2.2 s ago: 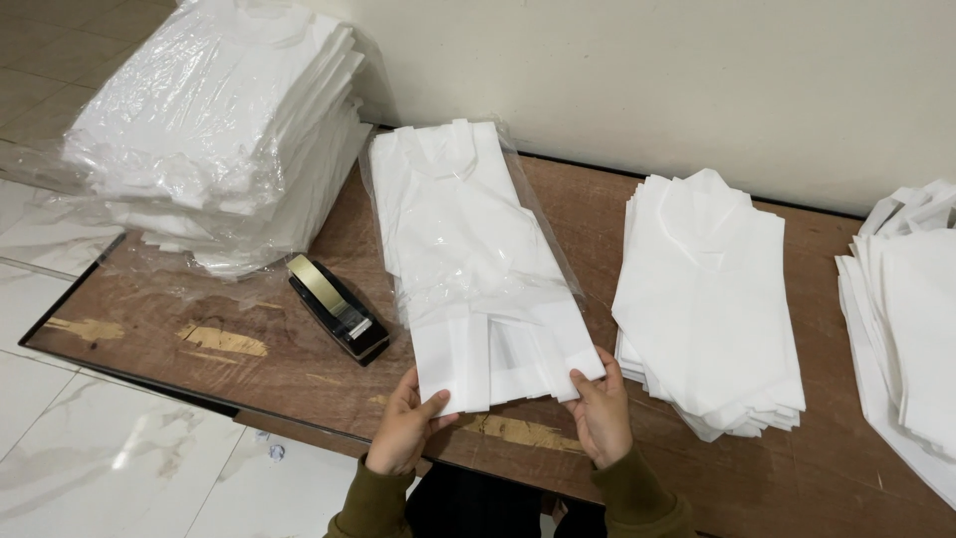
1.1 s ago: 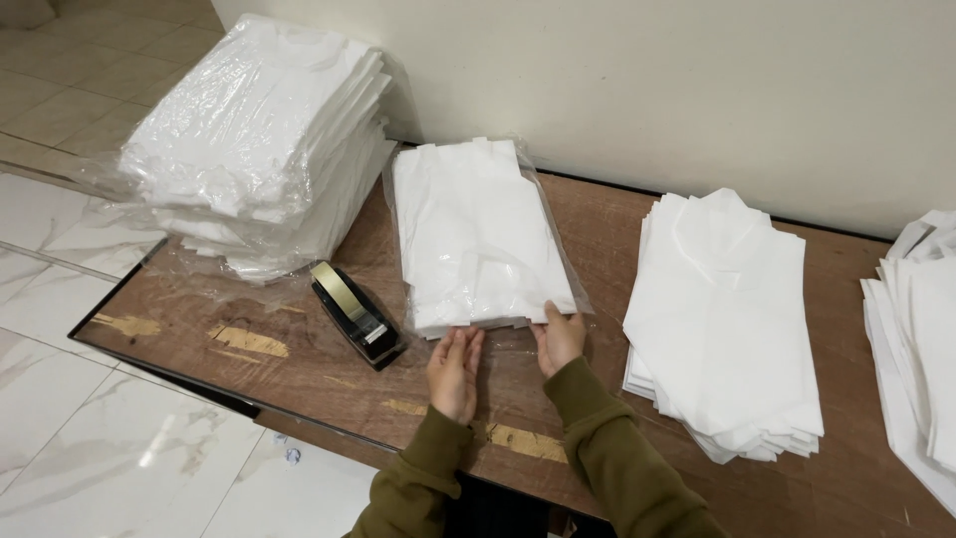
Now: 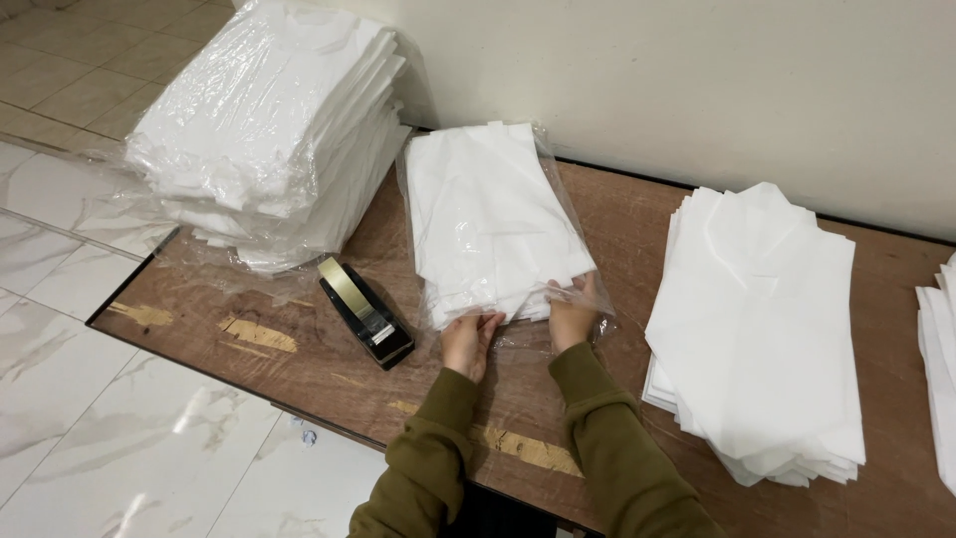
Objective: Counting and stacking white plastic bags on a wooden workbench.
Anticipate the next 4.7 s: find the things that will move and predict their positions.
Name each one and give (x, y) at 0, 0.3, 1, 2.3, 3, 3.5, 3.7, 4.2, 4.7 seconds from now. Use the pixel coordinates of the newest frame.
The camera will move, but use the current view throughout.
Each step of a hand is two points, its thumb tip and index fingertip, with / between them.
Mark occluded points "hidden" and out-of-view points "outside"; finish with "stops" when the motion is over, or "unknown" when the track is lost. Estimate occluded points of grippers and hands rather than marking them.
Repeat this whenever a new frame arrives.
white folded bag: (756, 318) (756, 318) (756, 318) (756, 318) (743, 324) (741, 329) (740, 331) (724, 334) (728, 374)
left hand: (478, 306)/(480, 312) (482, 301)/(483, 303) (483, 307)/(484, 309) (523, 314)/(525, 331) (693, 355)/(655, 318) (679, 366)/(664, 326) (674, 366)/(665, 326) (664, 383)/(662, 312) (709, 450)/(676, 350)
right hand: (551, 284)/(590, 263) (551, 281)/(588, 261) (551, 291)/(558, 282) (598, 339)/(574, 300) (792, 385)/(856, 402) (794, 386)/(862, 385) (811, 383)/(855, 374) (789, 394)/(806, 373) (801, 461)/(817, 437)

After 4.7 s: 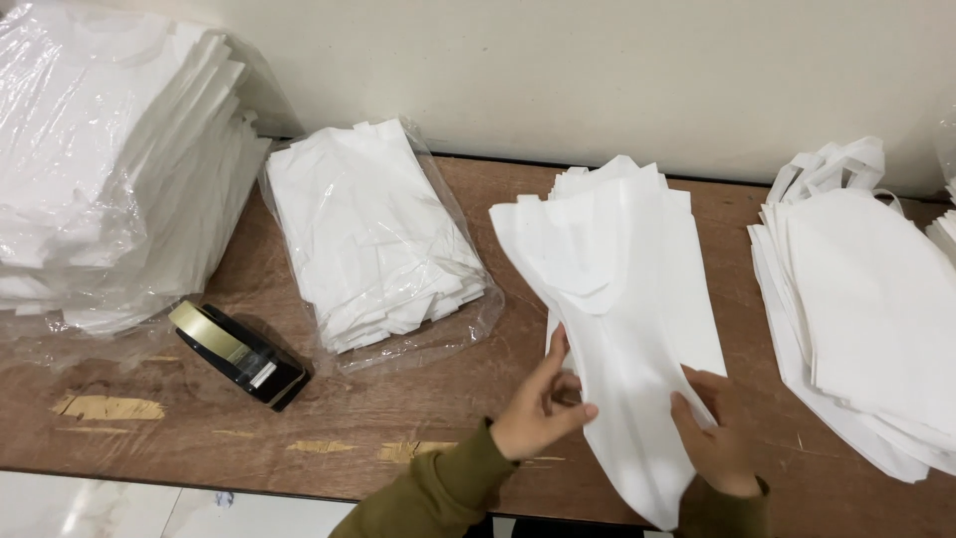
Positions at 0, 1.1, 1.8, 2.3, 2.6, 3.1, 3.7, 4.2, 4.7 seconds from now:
white folded bag: (615, 332) (494, 454) (471, 423) (442, 413) (441, 391) (425, 334) (400, 293) (383, 253) (377, 239)
left hand: (595, 410)/(557, 323) outside/(448, 435) (417, 523)/(380, 428) (386, 512)/(345, 431) (376, 482)/(338, 405) (365, 418)/(335, 372) (394, 397)/(379, 400) (370, 335)/(368, 337) (391, 324)/(389, 330)
right hand: (676, 398)/(684, 374) (571, 480)/(555, 443) (556, 458)/(563, 418) (531, 445)/(542, 399) (521, 417)/(534, 378) (508, 417)/(519, 376) (484, 342)/(496, 320) (449, 321)/(459, 315) (439, 303)/(452, 301)

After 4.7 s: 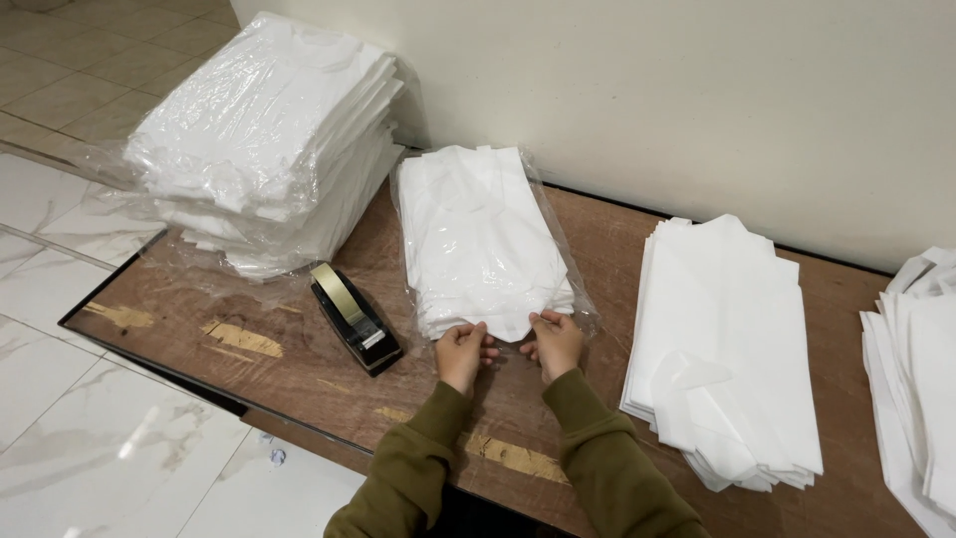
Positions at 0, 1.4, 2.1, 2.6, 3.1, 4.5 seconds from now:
left hand: (484, 324)/(479, 329) (501, 324)/(489, 323) (528, 334)/(514, 322) (671, 356)/(644, 347) (647, 357)/(639, 350) (645, 350)/(627, 329)
right hand: (532, 314)/(541, 316) (521, 321)/(528, 302) (539, 351)/(536, 331) (817, 386)/(835, 392) (787, 399)/(816, 411) (799, 414)/(811, 400)

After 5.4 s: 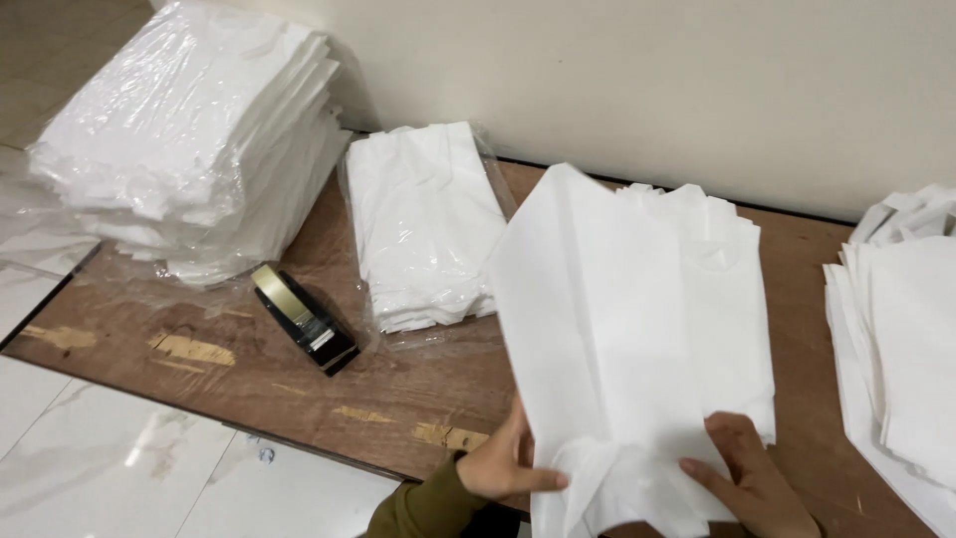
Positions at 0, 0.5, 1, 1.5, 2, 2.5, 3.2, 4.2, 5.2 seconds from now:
white folded bag: (609, 359) (532, 441) (536, 428) (485, 399) (460, 353) (453, 315) (448, 286) (433, 235) (437, 228)
right hand: (692, 466)/(709, 434) (667, 514)/(647, 474) (657, 508)/(648, 452) (570, 458)/(580, 398) (566, 419)/(564, 397) (546, 379)/(555, 348) (538, 352)/(547, 326) (498, 305)/(511, 304) (496, 283)/(513, 283)

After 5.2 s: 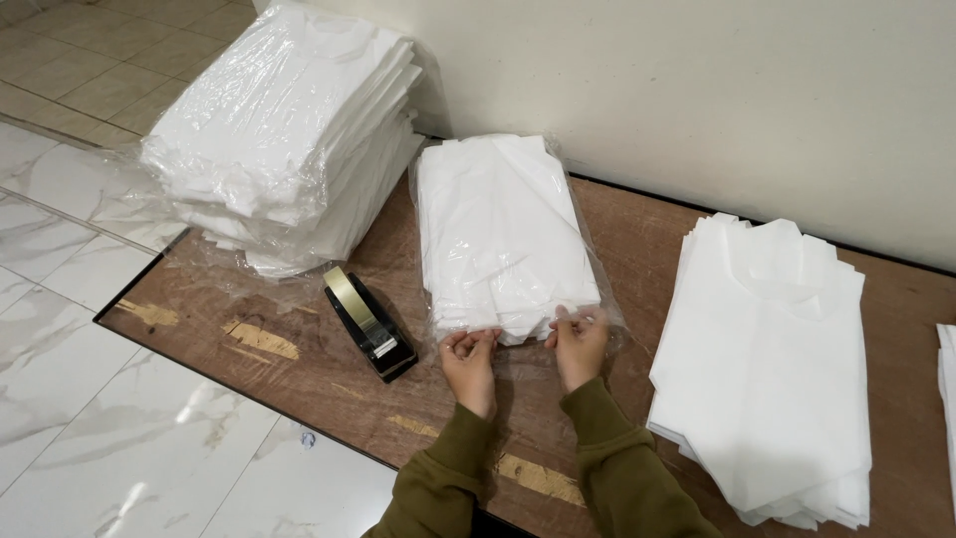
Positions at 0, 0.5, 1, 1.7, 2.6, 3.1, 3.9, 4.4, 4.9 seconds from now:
white folded bag: (766, 363) (766, 363) (766, 363) (762, 363) (747, 365) (739, 373) (586, 472) (574, 483) (580, 481)
left hand: (489, 329)/(465, 331) (487, 325)/(481, 335) (478, 329)/(482, 338) (699, 386)/(652, 349) (677, 400)/(647, 341) (678, 405)/(675, 360) outside/(537, 480) unknown
right hand: (562, 307)/(579, 308) (540, 328)/(554, 261) (516, 365)/(534, 303) (860, 418)/(877, 433) (813, 428)/(868, 409) (829, 422)/(850, 393) outside outside/(669, 508) (696, 531)/(692, 491)

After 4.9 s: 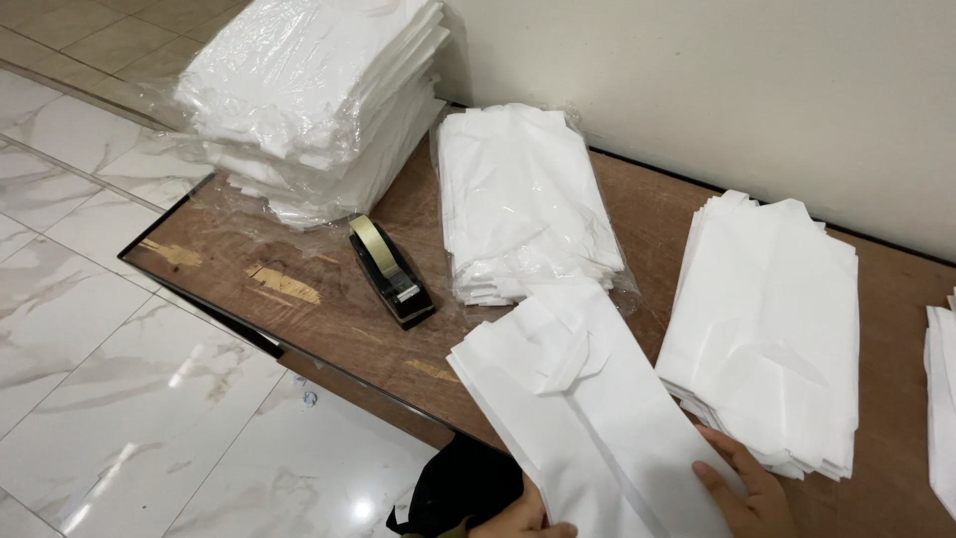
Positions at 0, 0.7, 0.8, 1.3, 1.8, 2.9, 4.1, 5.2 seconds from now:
white folded bag: (590, 426) (584, 377) (574, 364) (544, 303) (528, 238) (525, 200) (538, 205) (538, 205)
white folded bag: (768, 329) (768, 329) (768, 329) (768, 329) (768, 329) (768, 329) (783, 322) (750, 341)
left hand: (574, 524)/(539, 433) (523, 403)/(518, 360) (512, 389)/(507, 349) (488, 335)/(485, 320) (490, 306)/(481, 305) (510, 286)/(514, 293) (700, 360)/(676, 332) (695, 357)/(673, 301)
right hand: (700, 466)/(698, 433) (673, 421)/(693, 393) (662, 404)/(680, 379) (614, 382)/(623, 355) (583, 325)/(589, 318) (552, 282)/(555, 277) (837, 401)/(862, 414) (815, 409)/(825, 381)

